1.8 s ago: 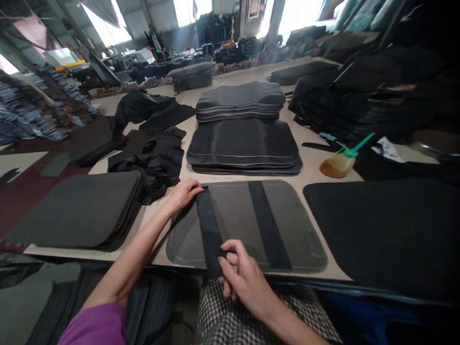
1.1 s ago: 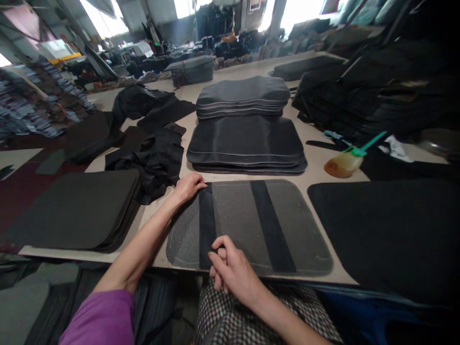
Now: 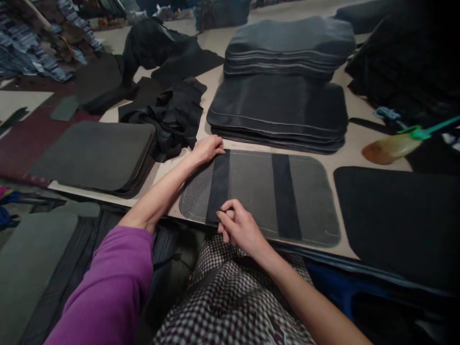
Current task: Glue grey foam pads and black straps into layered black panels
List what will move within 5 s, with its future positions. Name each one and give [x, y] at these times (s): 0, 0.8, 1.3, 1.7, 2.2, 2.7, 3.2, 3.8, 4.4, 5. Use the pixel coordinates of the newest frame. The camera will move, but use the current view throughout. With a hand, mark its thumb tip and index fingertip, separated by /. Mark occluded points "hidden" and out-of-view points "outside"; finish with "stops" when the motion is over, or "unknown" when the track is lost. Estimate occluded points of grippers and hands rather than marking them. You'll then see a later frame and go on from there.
black strap: [218, 186] [220, 185] [220, 191] [221, 183] [221, 182] [238, 196] stops
black printed fabric sheet: [406, 222] [406, 222] [406, 222] [406, 222] [406, 222] [406, 222] [406, 222] outside outside outside
left hand: [223, 152]/[220, 151] [225, 150]/[225, 152] [233, 172]/[231, 156] [219, 155]/[220, 153] [225, 151]/[227, 149] [232, 162]/[234, 155] [277, 190]/[275, 184] outside/[447, 232] [435, 240]/[399, 217] [398, 220]/[361, 194]
right hand: [218, 212]/[222, 211] [216, 217]/[216, 215] [221, 214]/[219, 218] [225, 205]/[218, 194] [223, 206]/[218, 194] [266, 207]/[259, 197] [427, 249]/[423, 237] outside outside outside

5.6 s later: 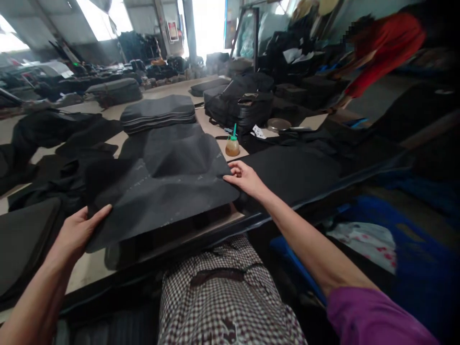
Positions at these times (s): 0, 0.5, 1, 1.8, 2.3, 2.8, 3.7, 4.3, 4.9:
black printed fabric sheet: [165, 190] [167, 210] [171, 211] [177, 210] stops
left hand: [116, 206]/[111, 207] [122, 219]/[116, 214] unknown
right hand: [225, 177]/[229, 169] [220, 195]/[221, 185] [220, 198]/[221, 188] [216, 201]/[218, 189] [216, 201]/[220, 188] [215, 199]/[215, 184] [221, 203]/[208, 200] stops

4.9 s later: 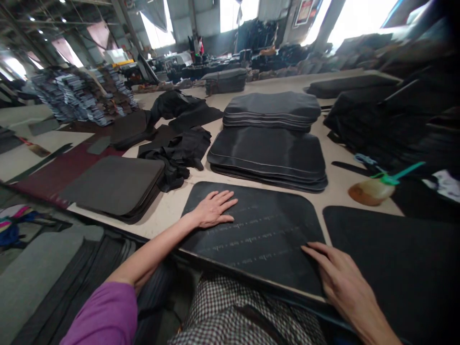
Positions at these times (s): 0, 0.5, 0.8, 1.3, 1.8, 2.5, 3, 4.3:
left hand: [233, 221]/[238, 201] [216, 198]/[218, 182] stops
right hand: [321, 268]/[303, 250] [330, 267]/[311, 247] [328, 233]/[319, 219] [308, 202]/[307, 197] [300, 199]/[300, 197] [303, 200]/[302, 196] stops

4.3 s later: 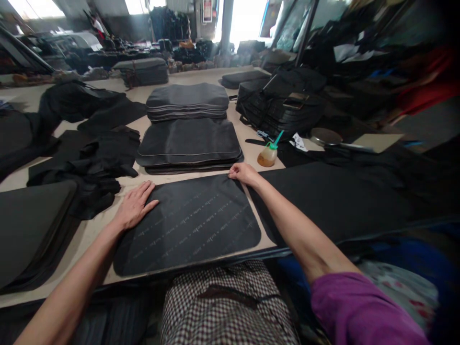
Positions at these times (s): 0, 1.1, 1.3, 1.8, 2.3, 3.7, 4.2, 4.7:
left hand: [156, 202]/[155, 184] [155, 201]/[154, 185] [155, 202]/[154, 185] [161, 203]/[153, 185] [184, 228]/[174, 205] [169, 248]/[147, 229] [134, 216]/[128, 203] [159, 205]/[154, 188]
right hand: [231, 177]/[230, 176] [230, 175]/[230, 175] [230, 175]/[232, 171] [220, 209]/[222, 189] [220, 210]/[221, 190] [228, 212]/[227, 191] [234, 188]/[237, 177] [219, 191]/[222, 176]

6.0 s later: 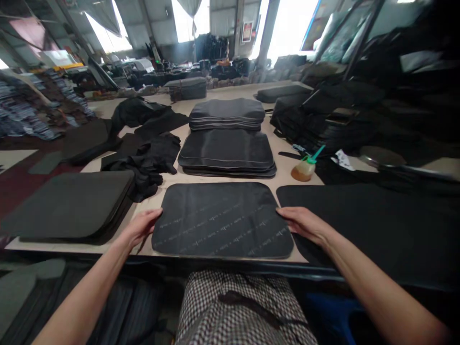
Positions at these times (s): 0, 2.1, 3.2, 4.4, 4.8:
black printed fabric sheet: [221, 219] [226, 149] stops
dark grey foam pad: [72, 203] [61, 208] [227, 227] [216, 221] [216, 221]
glue bottle with green nozzle: [303, 171] [303, 171] [303, 171] [315, 164] [229, 196]
left hand: [166, 211]/[165, 214] [111, 197]/[108, 188] [174, 203]/[167, 205] [218, 245]/[221, 217] [214, 249]/[215, 220]
right hand: [274, 211]/[272, 216] [268, 229]/[264, 222] [285, 224]/[287, 213] [301, 167]/[312, 157] [226, 203]/[227, 185]

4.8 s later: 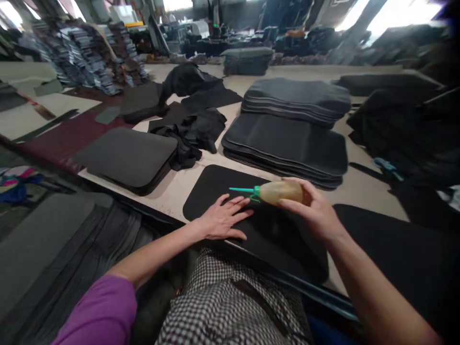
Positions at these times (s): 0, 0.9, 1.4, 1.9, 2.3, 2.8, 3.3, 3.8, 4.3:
glue bottle with green nozzle: [279, 194] [202, 194] [217, 171] [256, 169] [354, 196] [397, 229] [444, 316] [344, 284] [247, 227]
left hand: [246, 240]/[253, 213] [237, 237]/[236, 208] [237, 234]/[240, 210] [239, 234]/[243, 211] [240, 233]/[247, 212] [240, 233]/[249, 214] [240, 234]/[248, 215] [240, 233]/[246, 213] [188, 197]/[198, 181]
right hand: [281, 200]/[284, 181] [201, 199]/[203, 184] [214, 175]/[220, 163] [251, 172]/[258, 162] [341, 198]/[356, 186] [385, 226]/[403, 214] [438, 315]/[437, 289] [346, 289]/[347, 268] [244, 229]/[250, 215]

